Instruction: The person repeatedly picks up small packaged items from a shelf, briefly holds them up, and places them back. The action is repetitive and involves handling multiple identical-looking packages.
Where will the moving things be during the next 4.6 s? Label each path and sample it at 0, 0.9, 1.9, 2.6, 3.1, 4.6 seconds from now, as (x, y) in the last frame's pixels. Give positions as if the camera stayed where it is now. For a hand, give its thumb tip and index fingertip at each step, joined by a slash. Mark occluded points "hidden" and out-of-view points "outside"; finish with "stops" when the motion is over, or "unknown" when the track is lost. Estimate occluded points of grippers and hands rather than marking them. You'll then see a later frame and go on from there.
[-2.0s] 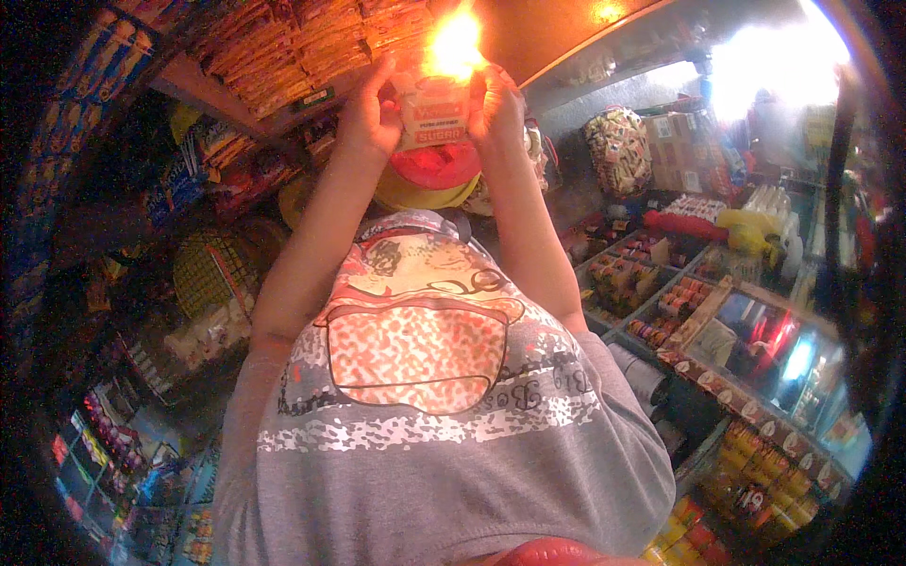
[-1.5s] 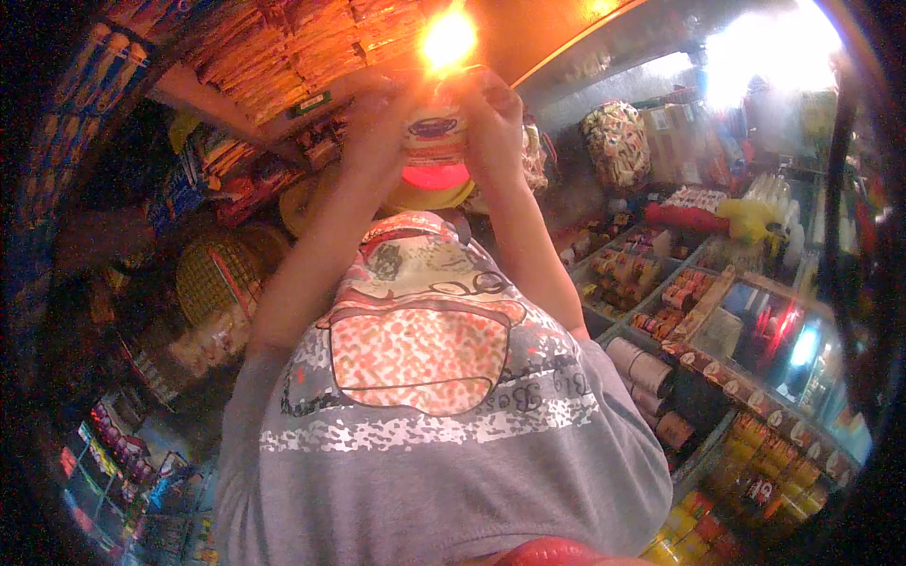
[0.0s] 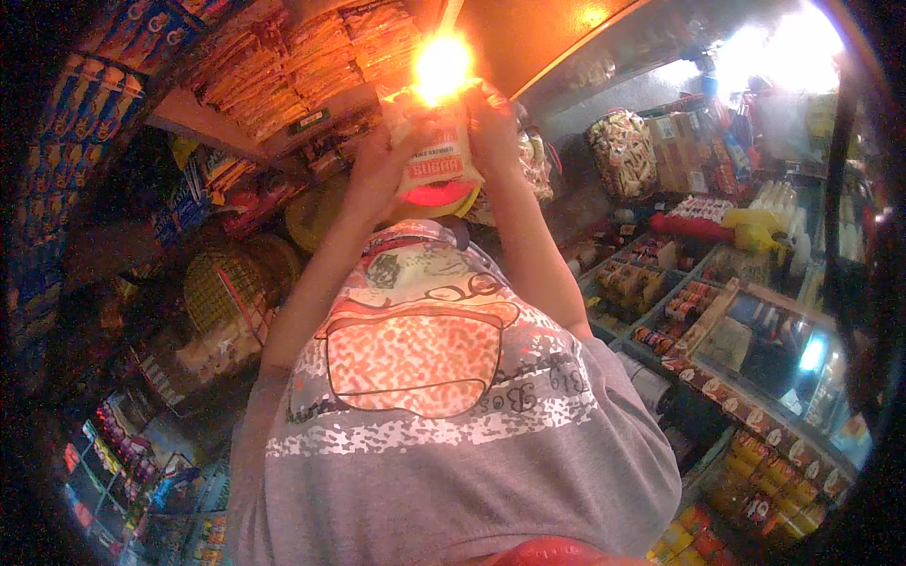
small plastic sugar packet: (432, 144) (467, 158) hidden hidden hidden hidden
small plastic sugar packet: hidden hidden hidden (217, 340) (216, 337) (224, 268)
left hand: (427, 126)/(430, 111) (471, 177)/(474, 147) (202, 346)/(200, 352) (247, 345)/(235, 338) (223, 333)/(223, 334) (211, 289)/(206, 275)
right hand: (464, 84)/(448, 89) (487, 192)/(486, 157) (533, 238)/(533, 237) (476, 250)/(486, 249) (372, 223)/(370, 215) (227, 235)/(223, 235)

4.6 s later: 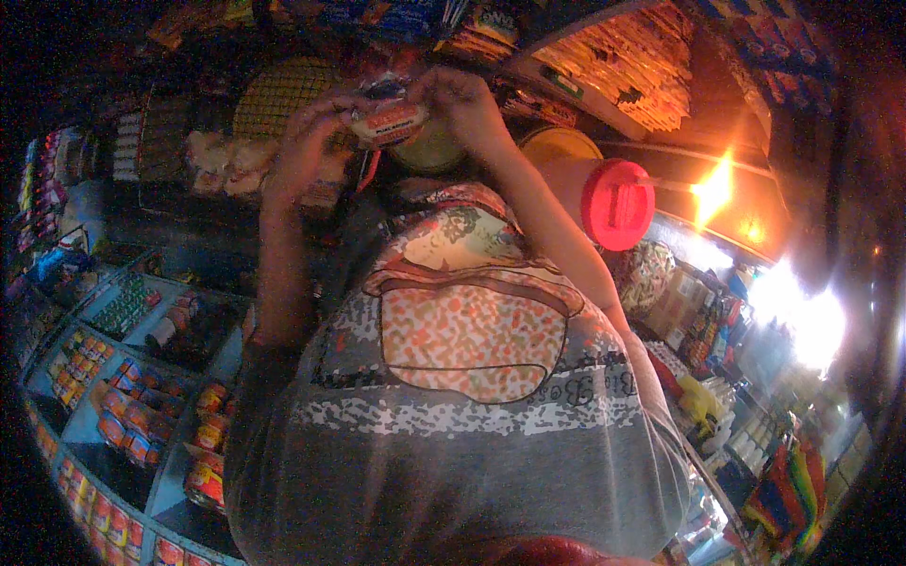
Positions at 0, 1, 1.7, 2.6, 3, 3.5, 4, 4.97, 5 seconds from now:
small plastic sugar packet: (388, 120) (539, 146) (584, 148) (613, 158) (606, 148) (576, 123) (608, 145) (589, 155) (592, 156)
left hand: (355, 125)/(362, 108) (534, 74)/(550, 85) (578, 92)/(583, 83) (616, 87)/(625, 95) (597, 73)/(604, 78) (559, 59)/(562, 56) (599, 89)/(603, 91) (605, 89)/(612, 99) (603, 85)/(611, 96)
right hand: (421, 96)/(413, 91) (599, 131)/(591, 126) (634, 147)/(630, 140) (666, 168)/(659, 158) (664, 155)/(656, 146) (636, 122)/(630, 116) (666, 151)/(655, 148) (642, 136)/(638, 121) (650, 140)/(642, 121)

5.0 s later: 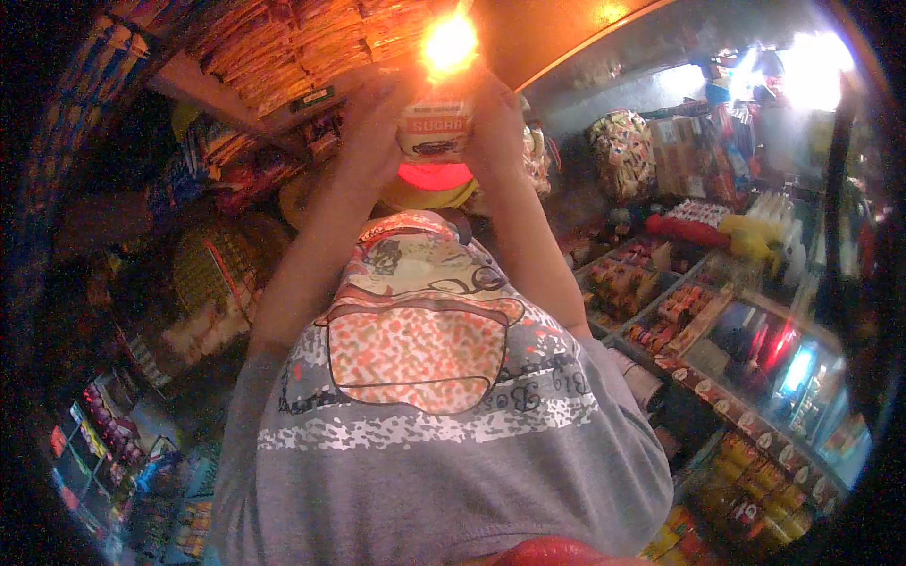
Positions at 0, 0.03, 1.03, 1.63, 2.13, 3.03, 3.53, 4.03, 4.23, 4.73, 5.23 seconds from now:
small plastic sugar packet: (435, 127) (437, 126) (535, 217) hidden hidden hidden hidden hidden hidden hidden hidden
small plastic sugar packet: hidden hidden hidden (247, 302) (235, 277) (271, 216) (262, 228) (256, 230) (261, 226) (319, 159) (392, 115)
left hand: (401, 71)/(417, 70) (398, 70)/(414, 68) (287, 167)/(282, 167) (254, 291)/(248, 293) (213, 264)/(226, 268) (253, 216)/(241, 213) (231, 239)/(229, 232) (238, 246)/(235, 235) (239, 242)/(226, 236) (271, 131)/(287, 119) (335, 85)/(358, 61)
right hand: (457, 78)/(448, 67) (463, 75)/(449, 65) (546, 230)/(546, 224) (509, 209)/(509, 205) (390, 192)/(382, 177) (258, 198)/(259, 189) (264, 202)/(265, 199) (256, 202)/(249, 201) (259, 197)/(254, 183) (323, 115)/(323, 111) (446, 63)/(436, 64)

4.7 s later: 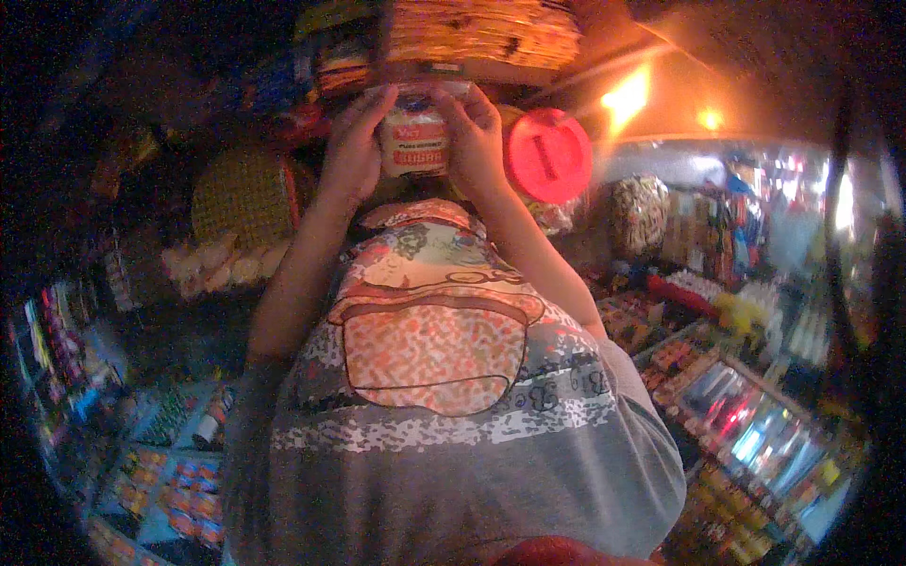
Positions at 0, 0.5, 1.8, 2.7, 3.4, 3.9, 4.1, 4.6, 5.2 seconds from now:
small plastic sugar packet: (418, 137) (508, 124) (545, 119) (496, 104) (537, 123) (573, 160) (573, 182) (554, 239) hidden
left hand: (383, 92)/(398, 87) (476, 75)/(485, 62) (516, 52)/(522, 48) (446, 49)/(454, 48) (522, 52)/(546, 64) (566, 163)/(571, 142) (549, 193)/(559, 159) (311, 143)/(308, 142) (150, 281)/(145, 288)
right hand: (436, 97)/(435, 94) (569, 97)/(559, 94) (602, 104)/(593, 96) (560, 75)/(557, 72) (582, 115)/(575, 101) (576, 177)/(592, 150) (557, 213)/(566, 190) (571, 262)/(562, 264) (519, 256)/(518, 258)

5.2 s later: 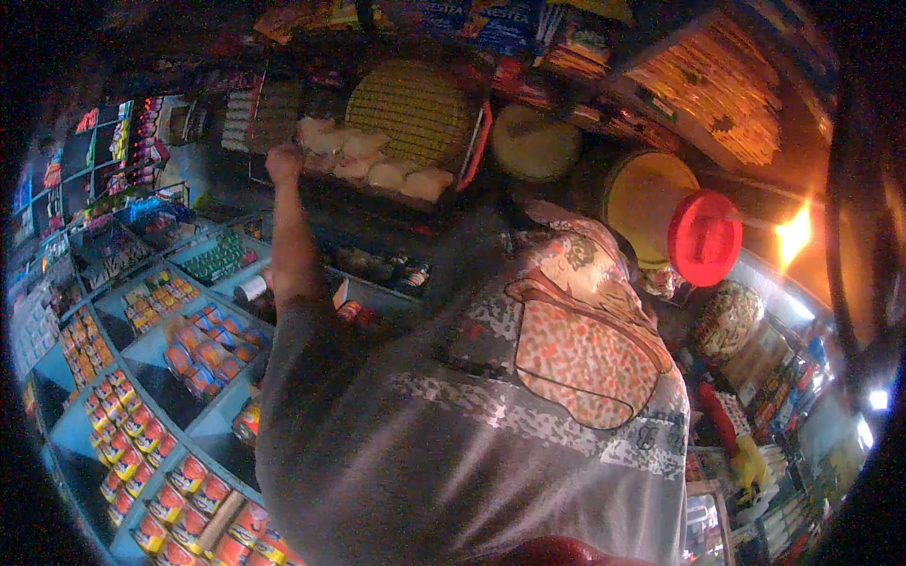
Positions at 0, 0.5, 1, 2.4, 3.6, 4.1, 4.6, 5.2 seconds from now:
small plastic sugar packet: (310, 137) (318, 136) (299, 96) (483, 127) (490, 131) (597, 137) (678, 170) (687, 169)
left hand: (297, 146)/(287, 149) (319, 148)/(308, 153) (287, 108)/(288, 112) (456, 119)/(457, 114) (451, 121)/(446, 102) (582, 74)/(593, 77) (683, 104)/(691, 104) (680, 108)/(684, 88)
right hand: (641, 308)/(638, 309) (644, 307)/(643, 305) (616, 213)/(616, 196) (498, 111)/(499, 105) (517, 112)/(521, 104) (635, 118)/(630, 113) (747, 189)/(736, 187) (755, 187)/(749, 174)

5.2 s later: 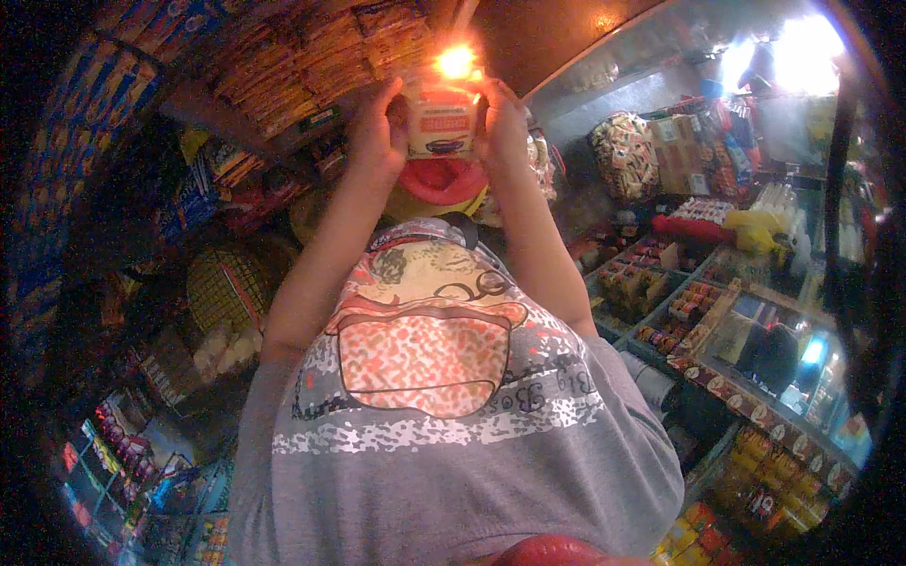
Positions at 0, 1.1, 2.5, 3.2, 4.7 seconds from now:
small plastic sugar packet: (442, 122) (432, 125) (494, 164) (539, 215) hidden
left hand: (396, 97)/(390, 79) (384, 89)/(386, 83) (480, 157)/(491, 148) (297, 206)/(295, 207) (217, 233)/(207, 221)
right hand: (481, 80)/(470, 79) (475, 81)/(466, 85) (494, 182)/(508, 147) (549, 223)/(547, 220) (258, 245)/(240, 215)

